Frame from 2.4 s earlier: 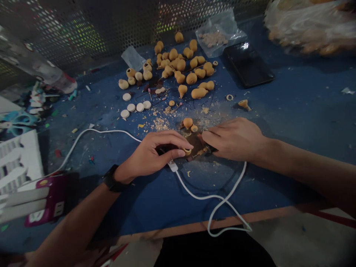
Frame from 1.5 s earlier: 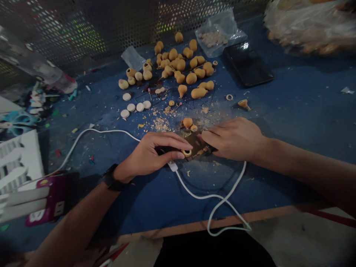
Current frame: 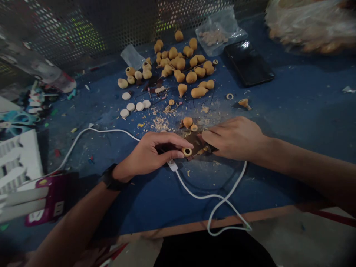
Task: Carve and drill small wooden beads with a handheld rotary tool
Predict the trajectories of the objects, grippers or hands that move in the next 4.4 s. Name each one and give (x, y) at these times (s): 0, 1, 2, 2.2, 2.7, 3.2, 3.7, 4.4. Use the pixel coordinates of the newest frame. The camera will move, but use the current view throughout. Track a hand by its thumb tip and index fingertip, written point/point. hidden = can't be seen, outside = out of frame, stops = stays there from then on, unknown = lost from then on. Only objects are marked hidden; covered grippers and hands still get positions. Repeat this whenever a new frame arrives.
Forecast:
small tan hollow gourd bead: (187, 152) (188, 152) (187, 151) (185, 149) (183, 145) (175, 133) stops
black corded rotary tool: (212, 148) (213, 148) (212, 148) (213, 147) (212, 147) (212, 147) (213, 146) (214, 137)
left hand: (187, 155)/(193, 149) (187, 155)/(193, 149) (187, 155)/(194, 151) (187, 157)/(192, 148) (185, 149)/(187, 141) (180, 141)/(180, 128) (183, 144)/(182, 132) (182, 141)/(181, 133)
right hand: (211, 139)/(205, 140) (211, 138)/(206, 140) (210, 138)/(207, 141) (211, 138)/(207, 141) (209, 137)/(205, 139) (210, 140)/(205, 140) (211, 139)/(206, 140) (202, 135)/(205, 132)

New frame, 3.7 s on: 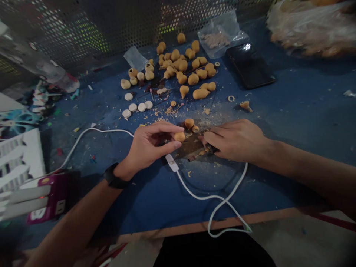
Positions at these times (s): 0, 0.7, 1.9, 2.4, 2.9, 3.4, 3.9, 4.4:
small tan hollow gourd bead: (180, 137) (178, 136) (176, 136) (176, 138) (177, 138) (176, 134) (177, 134) (166, 122)
black corded rotary tool: (214, 148) (215, 138) (209, 138) (208, 139) (208, 140) (198, 182) (196, 180) (196, 183)
left hand: (185, 145)/(183, 133) (183, 142)/(182, 134) (189, 147)/(178, 133) (189, 146)/(178, 135) (189, 147)/(179, 135) (185, 141)/(178, 130) (186, 141)/(178, 131) (174, 125)/(171, 119)
right hand: (212, 140)/(207, 141) (204, 136)/(206, 133) (201, 143)/(196, 134) (199, 144)/(195, 132) (199, 145)/(195, 133) (185, 187)/(173, 165) (184, 185)/(170, 163) (185, 185)/(173, 165)

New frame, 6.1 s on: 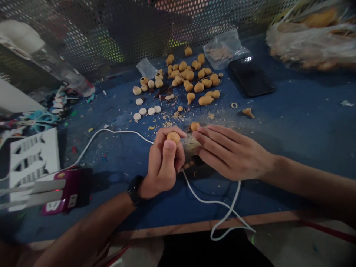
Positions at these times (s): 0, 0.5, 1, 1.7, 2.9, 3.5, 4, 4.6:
small tan hollow gourd bead: (173, 138) (165, 127) (164, 127) (167, 128) (167, 128) (171, 131) (160, 118) (164, 119)
black corded rotary tool: (200, 160) (204, 151) (203, 154) (203, 159) (203, 156) (203, 158) (199, 170) (186, 188)
left hand: (169, 138)/(186, 138) (161, 122)/(176, 128) (163, 121)/(175, 127) (166, 124)/(178, 129) (164, 122)/(177, 128) (170, 127)/(183, 133) (162, 114)/(168, 117) (164, 113)/(173, 122)
right hand: (202, 155)/(198, 148) (209, 147)/(205, 142) (205, 156)/(205, 146) (201, 163)/(202, 152) (203, 158)/(205, 148) (203, 162)/(204, 151) (200, 176)/(197, 164) (189, 191)/(186, 177)

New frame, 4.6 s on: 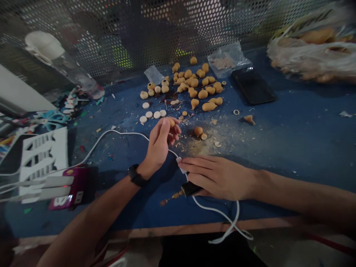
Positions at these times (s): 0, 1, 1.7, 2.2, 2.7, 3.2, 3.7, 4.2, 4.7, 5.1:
small tan hollow gourd bead: (171, 122) (174, 124) (174, 124) (181, 132) stops
black corded rotary tool: (189, 189) (188, 185) (200, 169) (216, 136) (213, 141) (212, 143) stops
left hand: (171, 117)/(179, 125) (179, 120)/(180, 120) (178, 122)/(177, 122) (189, 135)/(180, 129) (190, 139)/(181, 131) stops
right hand: (192, 192)/(189, 179) (189, 199)/(182, 174) (199, 181)/(188, 164) (212, 142)/(201, 124) (210, 148)/(199, 132) (209, 149)/(199, 135) stops

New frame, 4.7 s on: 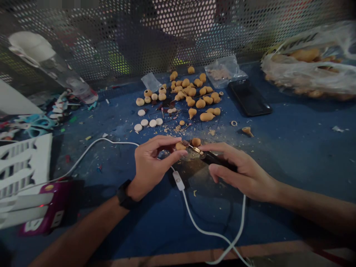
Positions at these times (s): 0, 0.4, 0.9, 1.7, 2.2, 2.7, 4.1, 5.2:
right hand: (208, 165)/(197, 150) (207, 165)/(196, 150) (207, 167)/(196, 152) (208, 165)/(197, 150) (207, 167)/(201, 154) stops

